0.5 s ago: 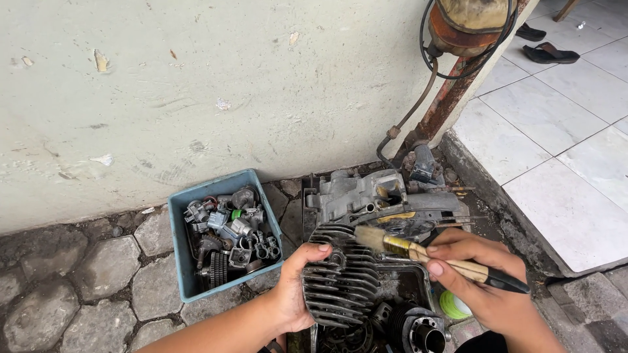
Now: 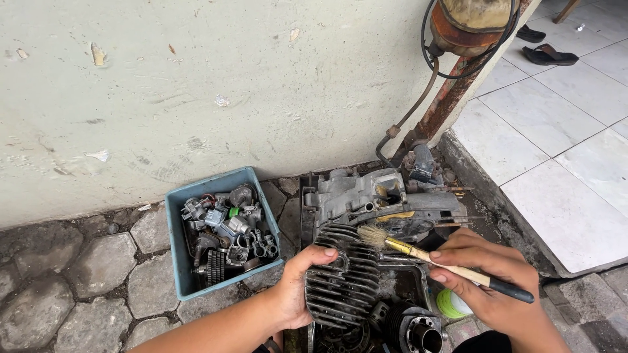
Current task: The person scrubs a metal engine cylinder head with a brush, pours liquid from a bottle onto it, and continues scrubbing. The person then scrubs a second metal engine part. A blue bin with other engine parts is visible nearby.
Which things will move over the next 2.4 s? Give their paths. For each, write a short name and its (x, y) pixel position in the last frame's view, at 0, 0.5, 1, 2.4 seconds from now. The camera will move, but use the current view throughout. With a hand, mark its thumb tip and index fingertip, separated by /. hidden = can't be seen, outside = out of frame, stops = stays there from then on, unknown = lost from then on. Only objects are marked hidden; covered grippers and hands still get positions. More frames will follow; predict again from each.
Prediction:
left hand: (331, 252)/(361, 266) (335, 256)/(364, 272) (336, 258)/(362, 273) (351, 303)/(348, 222)
right hand: (435, 279)/(435, 257) (425, 270)/(424, 261) (425, 271)/(425, 262) (437, 262)/(425, 248)

